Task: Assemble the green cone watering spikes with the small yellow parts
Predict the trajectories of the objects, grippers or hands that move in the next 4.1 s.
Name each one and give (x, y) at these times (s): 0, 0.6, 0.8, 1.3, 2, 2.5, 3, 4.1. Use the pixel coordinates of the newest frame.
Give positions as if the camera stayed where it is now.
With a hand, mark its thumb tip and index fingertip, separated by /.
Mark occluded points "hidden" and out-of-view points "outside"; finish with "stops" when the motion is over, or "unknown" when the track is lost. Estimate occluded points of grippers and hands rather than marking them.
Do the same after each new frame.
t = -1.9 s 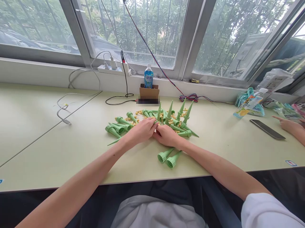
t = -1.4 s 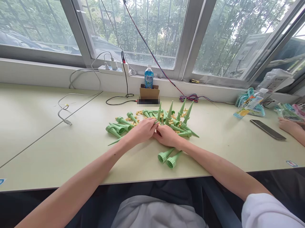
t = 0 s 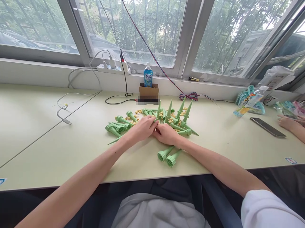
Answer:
green cone watering spike: (156, 122) (156, 121) (156, 121) (156, 122) (157, 122) (157, 123) (159, 122) (151, 117)
left hand: (157, 121)/(153, 128) (157, 122)/(154, 129) (156, 122)/(154, 129) (157, 123)/(154, 129) (157, 123)/(154, 130) (158, 124)/(155, 129) (159, 122)/(156, 128) (152, 108)/(156, 117)
right hand: (152, 130)/(155, 134) (153, 130)/(156, 135) (152, 130)/(156, 135) (152, 131)/(156, 135) (152, 131)/(157, 136) (152, 131)/(158, 136) (156, 129)/(156, 133) (156, 120)/(156, 127)

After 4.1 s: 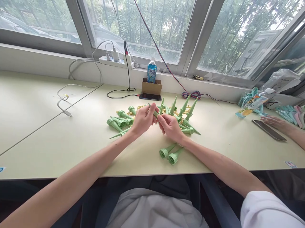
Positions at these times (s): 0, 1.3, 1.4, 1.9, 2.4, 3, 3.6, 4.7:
green cone watering spike: (154, 113) (154, 118) (154, 117) (154, 119) (158, 120) (161, 119) (161, 119) (159, 118)
small yellow valve part: hidden (157, 125) (159, 124) (156, 125) (160, 119) (164, 112) (163, 110) hidden
left hand: (156, 103)/(159, 113) (158, 105)/(158, 119) (159, 105)/(158, 119) (158, 105)/(157, 119) (160, 121)/(156, 128) (157, 112)/(157, 111) (151, 128)/(151, 128) (151, 123)/(155, 124)
right hand: (159, 116)/(158, 124) (154, 126)/(157, 125) (155, 124)/(158, 125) (153, 126)/(155, 124) (161, 117)/(161, 116) (166, 112)/(165, 115) (163, 112)/(162, 116) (160, 118)/(159, 117)

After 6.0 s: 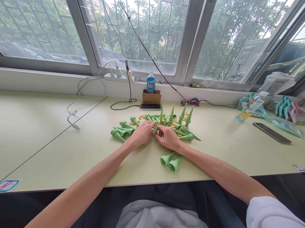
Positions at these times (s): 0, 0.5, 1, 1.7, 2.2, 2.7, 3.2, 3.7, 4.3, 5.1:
green cone watering spike: (156, 129) (156, 129) (154, 129) (154, 131) (154, 133) (154, 127) (155, 127) (155, 122) (154, 119) (156, 122)
left hand: (152, 130)/(153, 131) (150, 130)/(151, 135) (150, 128)/(151, 130) (161, 124)/(162, 124) (159, 120)/(157, 118) (159, 127)/(156, 130) (158, 130)/(156, 131) (161, 124)/(159, 121) (159, 121)/(157, 120) (162, 124)/(159, 123)
right hand: (155, 134)/(159, 135) (155, 135)/(160, 136) (155, 136)/(155, 135) (165, 122)/(161, 129) (170, 120)/(168, 126) (169, 120)/(166, 124) (165, 121)/(163, 125) (163, 122)/(162, 126) (165, 121)/(163, 125) (162, 122)/(162, 123)

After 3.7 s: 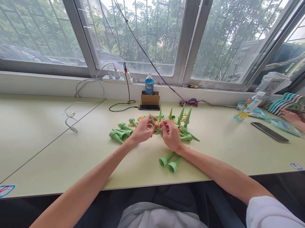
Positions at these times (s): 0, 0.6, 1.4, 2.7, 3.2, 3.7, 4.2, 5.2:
right hand: (162, 123)/(160, 127) (164, 122)/(162, 126) (161, 124)/(161, 125) (160, 124)/(159, 120) (160, 125)/(158, 127) (160, 125)/(160, 127) (160, 125)/(160, 128) (159, 127)/(160, 131)

